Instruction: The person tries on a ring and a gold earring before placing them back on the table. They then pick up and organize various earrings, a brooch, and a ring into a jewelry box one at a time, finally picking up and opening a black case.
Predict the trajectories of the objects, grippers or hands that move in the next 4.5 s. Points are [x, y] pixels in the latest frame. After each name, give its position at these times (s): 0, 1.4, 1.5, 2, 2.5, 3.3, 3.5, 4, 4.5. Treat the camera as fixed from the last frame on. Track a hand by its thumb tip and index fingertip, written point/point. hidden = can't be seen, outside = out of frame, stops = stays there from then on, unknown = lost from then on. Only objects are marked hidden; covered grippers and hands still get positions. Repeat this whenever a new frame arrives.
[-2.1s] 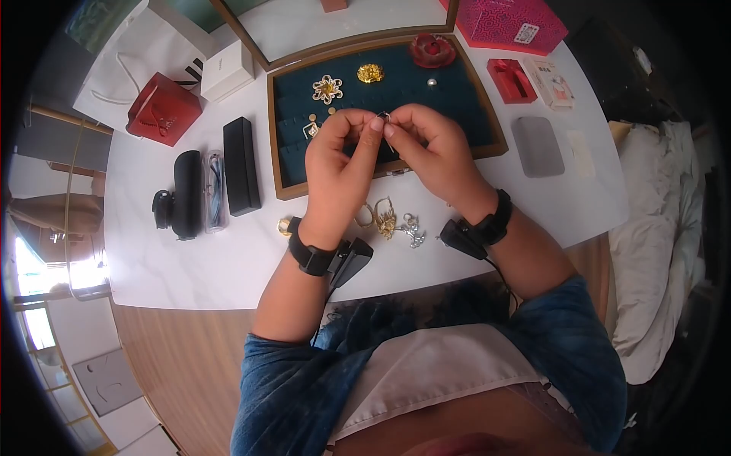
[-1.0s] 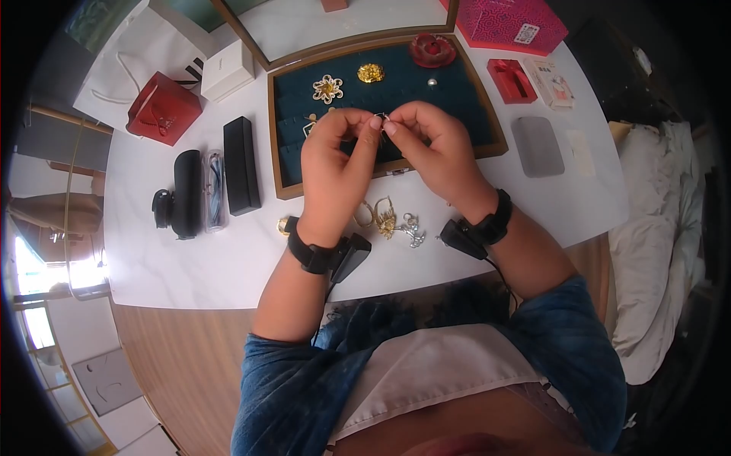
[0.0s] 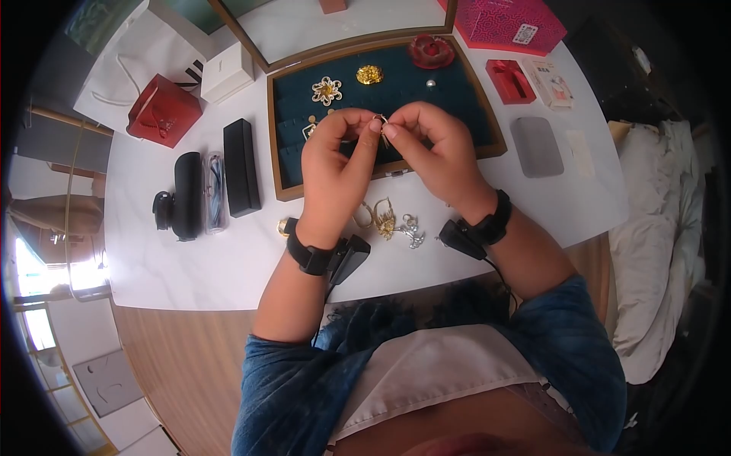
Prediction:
gold hoop earring with dangling bars: [380, 121] [382, 122] [388, 122] [388, 121] [400, 105] [396, 108] [396, 108] [392, 111] [384, 118]
left hand: [377, 126]/[373, 120] [377, 126]/[372, 123] [381, 128]/[376, 124] [384, 134]/[379, 127] [345, 115]/[350, 85] [338, 121]/[342, 84] [338, 122]/[339, 83] [358, 130]/[359, 97] [378, 129]/[377, 122]
right hand: [387, 130]/[389, 128] [390, 127]/[392, 128] [393, 124]/[395, 125] [395, 123]/[395, 124] [407, 110]/[406, 108] [404, 112]/[401, 110] [404, 111]/[401, 110] [400, 114]/[398, 113] [393, 121]/[392, 120]

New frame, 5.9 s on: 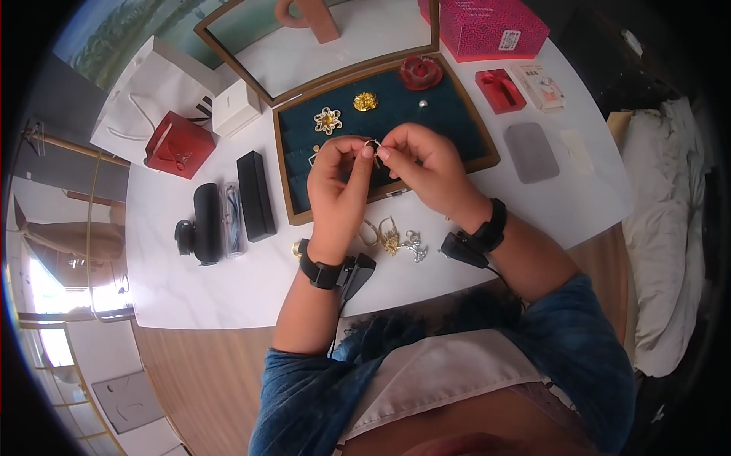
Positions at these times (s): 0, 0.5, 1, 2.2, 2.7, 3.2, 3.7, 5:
gold hoop earring with dangling bars: [372, 147] [376, 147] [374, 143] hidden hidden hidden hidden [344, 156]
left hand: [368, 151]/[366, 146] [374, 154]/[372, 149] [373, 153]/[369, 148] [399, 170]/[387, 126] [396, 174]/[387, 127] [385, 169]/[389, 140] [387, 169]/[390, 148] [411, 191]/[381, 119]
right hand: [381, 153]/[381, 153] [383, 151]/[383, 152] [386, 143]/[381, 146] [385, 145]/[382, 127] [386, 147]/[381, 124] [381, 157]/[376, 134] [378, 164]/[375, 141] [383, 148]/[375, 144]

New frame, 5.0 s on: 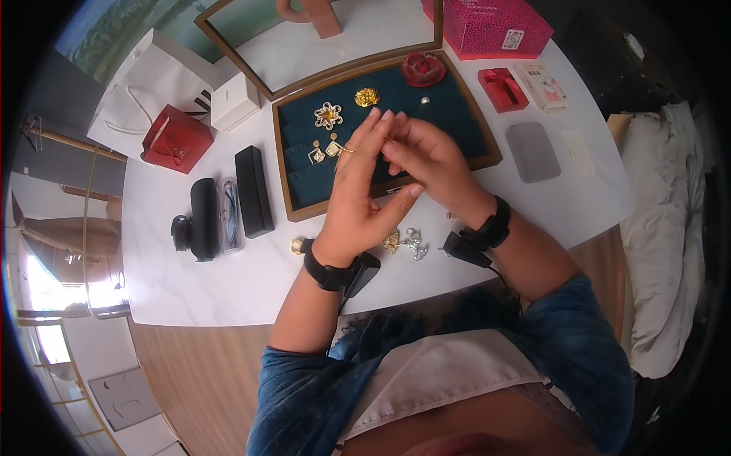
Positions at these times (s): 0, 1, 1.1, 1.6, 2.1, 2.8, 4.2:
gold hoop earring with dangling bars: [346, 152] [352, 153] [350, 153] [327, 144] [333, 146] [343, 150] [342, 152]
left hand: [413, 188]/[386, 114] [424, 197]/[399, 116] [421, 191]/[389, 112] [343, 138]/[333, 113] [359, 144]/[358, 113] [407, 178]/[390, 113] [417, 186]/[394, 118]
right hand: [387, 144]/[378, 140] [391, 143]/[377, 144] [390, 142]/[375, 144] [394, 129]/[377, 139] [385, 142]/[371, 145] stops

